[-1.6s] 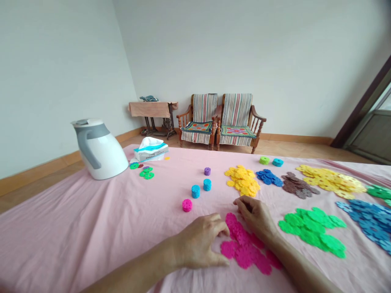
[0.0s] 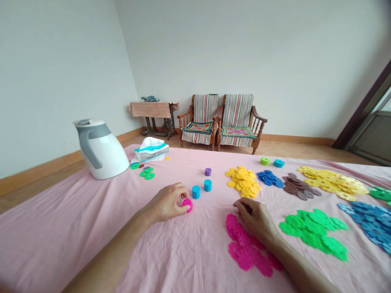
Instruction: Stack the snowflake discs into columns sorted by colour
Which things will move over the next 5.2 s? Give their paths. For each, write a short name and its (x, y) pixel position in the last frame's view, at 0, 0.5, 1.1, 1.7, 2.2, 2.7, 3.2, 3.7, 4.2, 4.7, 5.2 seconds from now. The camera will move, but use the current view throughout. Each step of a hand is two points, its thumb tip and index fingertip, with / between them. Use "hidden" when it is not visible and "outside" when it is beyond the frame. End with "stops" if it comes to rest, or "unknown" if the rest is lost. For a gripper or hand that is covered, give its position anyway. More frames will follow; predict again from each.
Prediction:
magenta snowflake disc: hidden hidden hidden hidden hidden (218, 223) (187, 198) (188, 203) (188, 203) (188, 203) hidden
left hand: (188, 207)/(188, 202) (187, 211)/(190, 206) (188, 211)/(190, 206) (232, 241)/(244, 233) (248, 251)/(247, 237) (222, 234)/(226, 222) (189, 203)/(191, 198) (190, 210)/(191, 204) (179, 209)/(176, 209) (184, 210)/(180, 212) (186, 209)/(182, 212)
right hand: (238, 203)/(236, 213) (237, 204)/(236, 213) (237, 204)/(237, 214) (238, 201)/(236, 207) (240, 198)/(238, 202) (240, 199)/(237, 204) (239, 201)/(237, 209) (238, 201)/(238, 210) (233, 205)/(228, 208) (202, 207)/(195, 211) (200, 208)/(194, 213)

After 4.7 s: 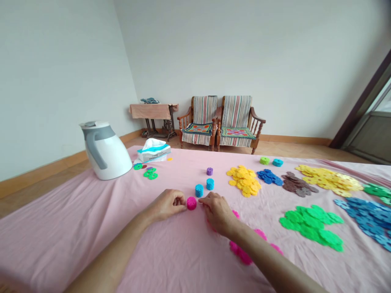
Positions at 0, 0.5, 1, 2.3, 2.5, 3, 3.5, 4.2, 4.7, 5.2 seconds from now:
magenta snowflake disc: hidden hidden hidden (210, 203) (193, 196) (192, 200) hidden hidden hidden hidden
left hand: (188, 208)/(184, 210) (190, 206)/(186, 209) (189, 206)/(186, 209) (212, 211)/(212, 202) (196, 202)/(194, 195) (196, 207)/(193, 200) (212, 218)/(216, 210) (188, 202)/(190, 197) (190, 210)/(196, 199) (188, 212)/(195, 202)
right hand: (205, 204)/(199, 208) (203, 205)/(197, 210) (204, 207)/(197, 211) (246, 195)/(240, 195) (246, 196)/(239, 196) (245, 196)/(239, 196) (245, 196)/(239, 196) (245, 197)/(239, 197) (211, 214)/(203, 201) (202, 214)/(196, 201)

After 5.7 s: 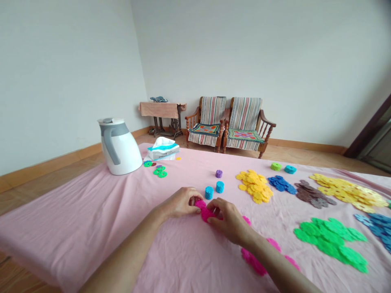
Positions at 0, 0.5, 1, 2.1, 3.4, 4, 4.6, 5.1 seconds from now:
small bunch of magenta snowflake discs: (207, 214) (209, 214) (204, 203) hidden hidden hidden hidden hidden
left hand: (200, 211)/(205, 204) (199, 211)/(201, 202) (199, 211)/(205, 202) (202, 212)/(205, 204) (205, 215)/(210, 201) (204, 212)/(207, 197) (210, 212)/(208, 199) (207, 207)/(209, 202)
right hand: (211, 219)/(206, 215) (214, 217)/(208, 217) (205, 202)/(205, 202) (216, 209)/(207, 200) (262, 199)/(258, 197) (259, 201)/(253, 200) stops

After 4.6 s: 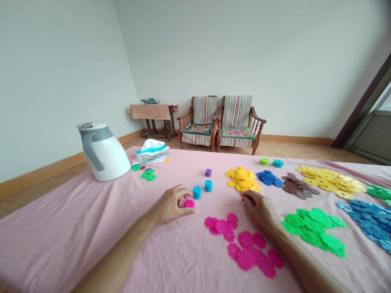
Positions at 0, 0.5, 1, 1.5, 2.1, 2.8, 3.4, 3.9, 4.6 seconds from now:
left hand: (196, 212)/(194, 200) (194, 208)/(196, 202) (190, 214)/(197, 203) (192, 214)/(198, 205) (184, 212)/(178, 211) (188, 210)/(189, 204) (187, 209)/(188, 205) (184, 210)/(180, 213) (186, 211)/(182, 213)
right hand: (246, 198)/(241, 198) (246, 199)/(240, 197) (246, 199)/(240, 198) (246, 200)/(240, 198) (210, 211)/(201, 210) (197, 206)/(197, 212) (196, 199)/(197, 207) (200, 209)/(194, 212) (200, 207)/(195, 207)

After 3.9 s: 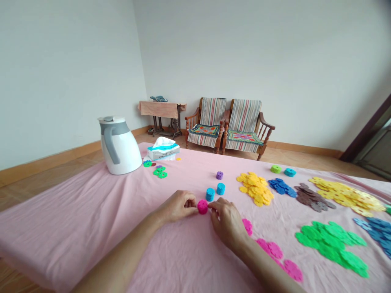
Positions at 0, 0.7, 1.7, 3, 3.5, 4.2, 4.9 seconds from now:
magenta snowflake disc: hidden hidden hidden (226, 227) (226, 225) (205, 201) (206, 202)
left hand: (199, 211)/(194, 213) (202, 211)/(197, 213) (200, 213)/(198, 209) (225, 235)/(231, 230) (225, 232)/(230, 228) (205, 205)/(209, 201) (207, 206)/(211, 198)
right hand: (215, 211)/(208, 213) (215, 209)/(209, 208) (216, 214)/(210, 220) (254, 204)/(247, 202) stops

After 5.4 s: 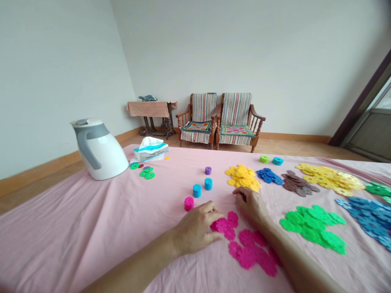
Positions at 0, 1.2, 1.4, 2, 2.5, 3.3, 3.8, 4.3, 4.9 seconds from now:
magenta snowflake disc: (221, 225) (188, 200) (189, 200) hidden hidden hidden hidden hidden hidden
magenta snowflake disc: hidden hidden hidden (197, 206) (195, 214) stops
left hand: (224, 239)/(230, 222) (190, 208)/(191, 201) (191, 203)/(193, 194) (205, 208)/(209, 205) (189, 197)/(190, 193) (190, 208)/(196, 201) (193, 211)/(195, 197) (190, 212)/(192, 201) (191, 211)/(193, 202)
right hand: (240, 195)/(233, 195) (240, 196)/(233, 195) (240, 196)/(234, 195) (239, 195)/(233, 194) (240, 195)/(233, 195) (240, 196)/(233, 194) (220, 201)/(212, 198) (204, 197)/(200, 199) (193, 201)/(193, 201)

